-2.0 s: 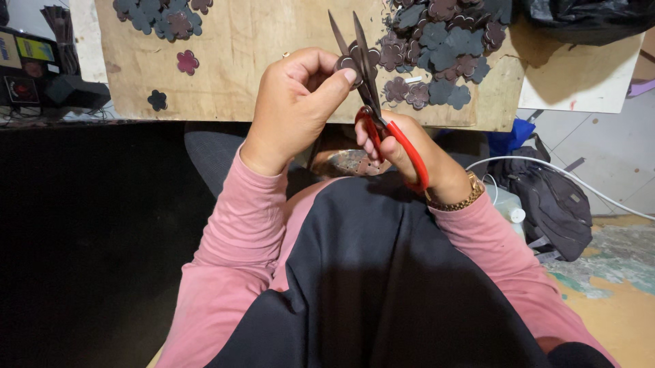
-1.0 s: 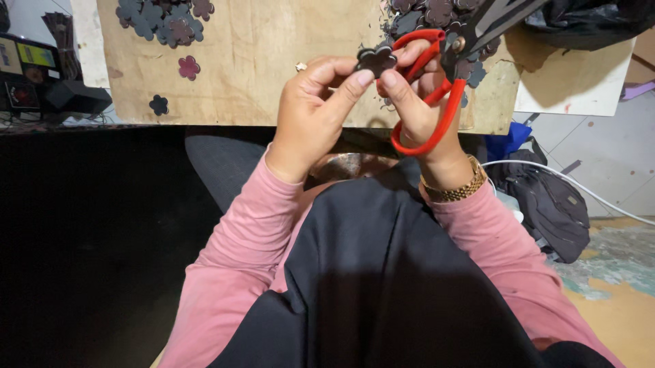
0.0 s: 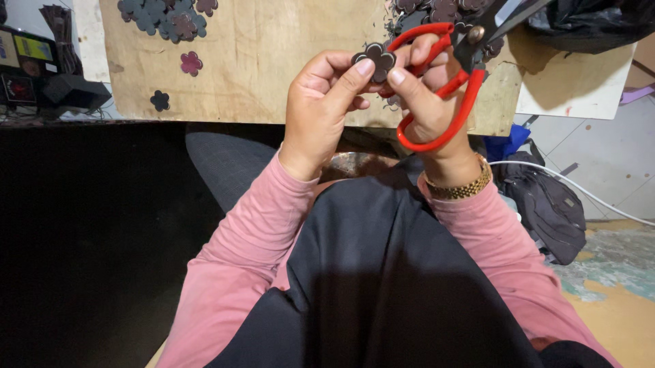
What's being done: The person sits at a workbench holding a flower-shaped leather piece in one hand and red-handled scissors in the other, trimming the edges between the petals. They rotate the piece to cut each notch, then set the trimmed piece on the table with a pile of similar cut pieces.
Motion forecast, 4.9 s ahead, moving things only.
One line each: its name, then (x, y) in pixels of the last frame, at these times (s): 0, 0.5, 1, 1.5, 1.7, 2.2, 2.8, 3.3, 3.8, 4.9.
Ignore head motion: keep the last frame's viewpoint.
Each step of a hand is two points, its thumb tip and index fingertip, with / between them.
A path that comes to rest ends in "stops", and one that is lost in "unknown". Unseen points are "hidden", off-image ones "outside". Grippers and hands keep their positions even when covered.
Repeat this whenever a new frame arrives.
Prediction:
red-handled scissors: (470, 44) (472, 53) (456, 62) (465, 56) (441, 74) (384, 111) (384, 114) (384, 114) (388, 105) (478, 37)
dark brown leather flower piece: (374, 62) (364, 55) (381, 66) (377, 70) (366, 57) (357, 52) (368, 72) (371, 71) (362, 54) (354, 51)
left hand: (362, 65)/(365, 65) (357, 59)/(358, 48) (376, 77)/(374, 67) (374, 80)/(368, 61) (358, 73)/(348, 41) (351, 70)/(328, 31) (358, 85)/(336, 42) (362, 85)/(341, 50) (355, 74)/(342, 45) (352, 62)/(343, 62)
right hand: (397, 75)/(416, 59) (400, 80)/(418, 67) (389, 78)/(412, 66) (393, 84)/(412, 70) (385, 103)/(402, 90) (354, 144)/(364, 112) (359, 146)/(363, 116) (370, 143)/(361, 123) (382, 134)/(364, 117) (410, 52)/(428, 41)

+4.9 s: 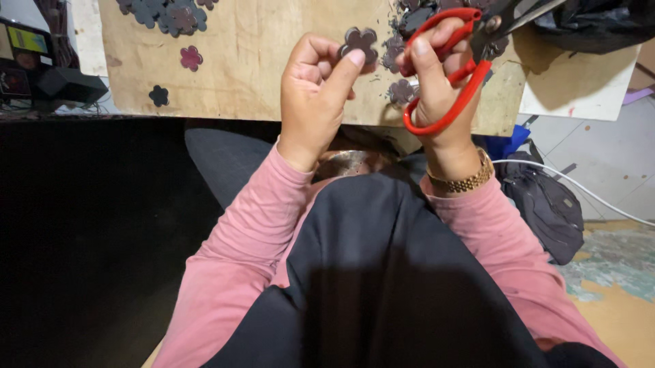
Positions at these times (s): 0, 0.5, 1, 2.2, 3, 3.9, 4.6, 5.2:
red-handled scissors: (484, 34) (402, 96) (388, 116) (386, 114) (386, 112) (381, 120) stops
dark brown leather flower piece: (358, 47) (356, 52) (369, 65) (365, 64) (372, 57) (362, 60) (365, 62) (367, 62)
left hand: (356, 58)/(346, 58) (353, 58)/(350, 42) (365, 75)/(346, 35) (361, 74)/(336, 37) (367, 74)/(369, 81) (350, 72)/(348, 82) (352, 74)/(348, 82) (358, 78)/(356, 81)
right hand: (415, 49)/(433, 38) (371, 127)/(372, 101) (363, 148)/(356, 104) (382, 136)/(373, 137) (387, 132)/(366, 134) (388, 144)/(361, 142) stops

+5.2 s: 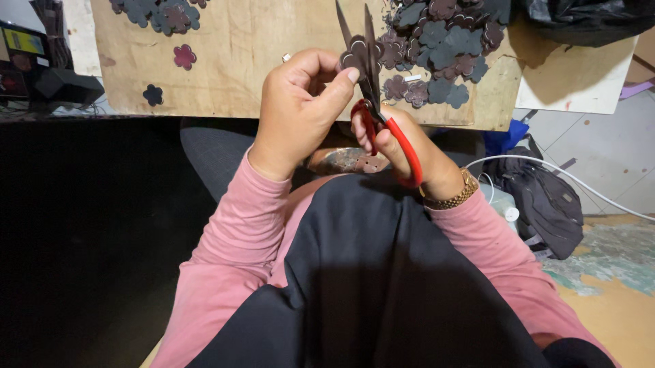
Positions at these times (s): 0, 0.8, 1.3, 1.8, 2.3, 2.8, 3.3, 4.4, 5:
red-handled scissors: (378, 114) (452, 47) (444, 41) (444, 49) (414, 70) (440, 45) (389, 99) (377, 110) (377, 109)
dark brown leather flower piece: (361, 57) (373, 52) (355, 35) (369, 50) (363, 54) (349, 50) (338, 45) (355, 61) (355, 58)
left hand: (353, 74)/(350, 77) (364, 69)/(361, 60) (350, 51)/(354, 53) (363, 67)/(363, 58) (360, 64)/(362, 69) (352, 62)/(350, 52) (338, 57)/(339, 46) (350, 73)/(325, 44) (350, 71)/(328, 47)
right hand: (381, 139)/(359, 137) (381, 69)/(403, 50) (382, 60)/(403, 50) (377, 68)/(401, 52) (377, 64)/(398, 58) (391, 71)/(408, 54) (375, 121)/(360, 97) (371, 129)/(358, 130) (373, 126)/(364, 132)

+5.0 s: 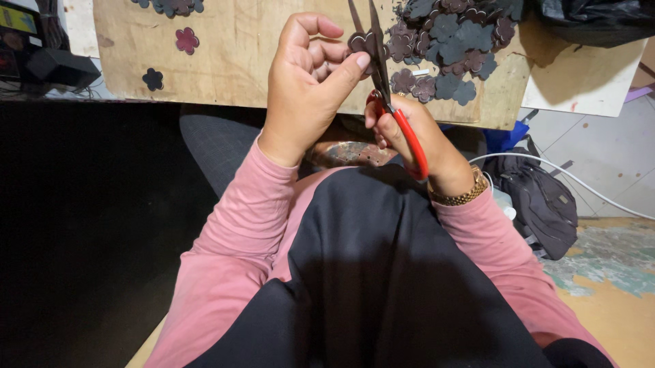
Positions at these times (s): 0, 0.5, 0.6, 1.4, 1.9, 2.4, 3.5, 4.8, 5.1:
red-handled scissors: (387, 102) (385, 106) (385, 106) (387, 109) (385, 109) (387, 105) (441, 57) (392, 104) (391, 105)
left hand: (361, 62)/(339, 36) (359, 58)/(360, 59) (357, 60)/(357, 61) (357, 66)/(354, 69) (357, 68)/(355, 69) (355, 57)/(353, 58) (368, 55)/(363, 56) (365, 59)/(344, 14) (367, 62)/(343, 14)
right hand: (383, 120)/(371, 125) (392, 128)/(359, 126) (392, 129)/(359, 126) (385, 131)/(373, 135) (383, 132)/(372, 134) (386, 127)/(371, 127) (388, 61)/(413, 53) (370, 136)/(371, 119) (374, 137)/(376, 120)

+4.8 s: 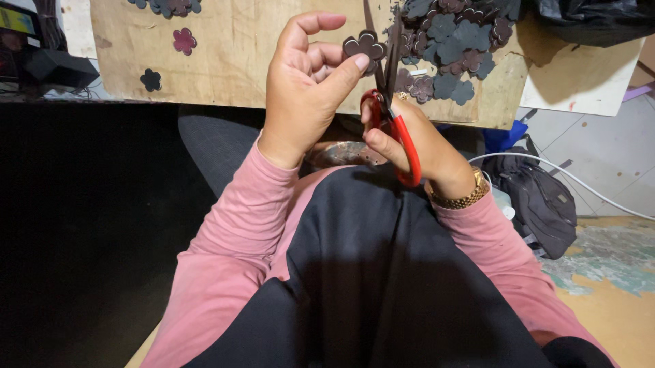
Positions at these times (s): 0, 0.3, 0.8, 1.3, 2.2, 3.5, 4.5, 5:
dark brown leather flower piece: (364, 50) (365, 51) (364, 51) (366, 48) (368, 50) (356, 26) (362, 59) (361, 58)
left hand: (360, 62)/(339, 18) (363, 64)/(339, 18) (364, 64)/(340, 20) (361, 63)/(340, 23) (364, 65)/(362, 73) (351, 52)/(356, 54) (348, 76)/(343, 80) (348, 73)/(345, 77)
right hand: (366, 138)/(367, 121) (369, 139)/(373, 121) (381, 131)/(374, 126) (387, 122)/(375, 128) (385, 127)/(375, 128) (386, 132)/(368, 129) (386, 143)/(381, 140) (385, 137)/(378, 141)

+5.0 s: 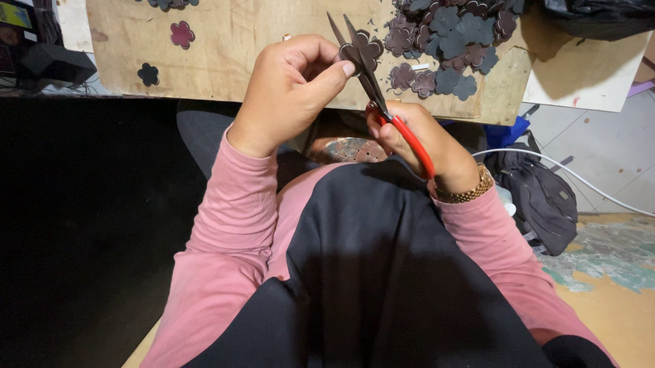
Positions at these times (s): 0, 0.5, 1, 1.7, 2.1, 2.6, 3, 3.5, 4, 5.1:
red-handled scissors: (384, 109) (383, 109) (399, 87) (449, 37) (456, 29) (454, 30) (377, 86) (376, 91) (379, 95) (443, 40)
dark brown leather flower piece: (361, 53) (365, 56) (354, 16) (369, 40) (367, 47) (365, 44) (342, 21) (360, 39) (363, 48) (371, 54)
left hand: (348, 68)/(345, 72) (352, 70)/(348, 73) (346, 41)/(347, 39) (363, 49)/(365, 47) (357, 53)/(360, 52) (358, 50)/(362, 44) (338, 36)/(337, 23) (353, 54)/(347, 36) (357, 60)/(352, 43) (364, 66)/(353, 59)
right hand: (384, 133)/(378, 137) (384, 135)/(373, 133) (382, 115)/(382, 109) (384, 60)/(405, 49) (386, 65)/(408, 50) (389, 68)/(401, 62) (347, 119)/(354, 99) (350, 117)/(356, 99) (364, 121)/(359, 107) (382, 68)/(396, 52)

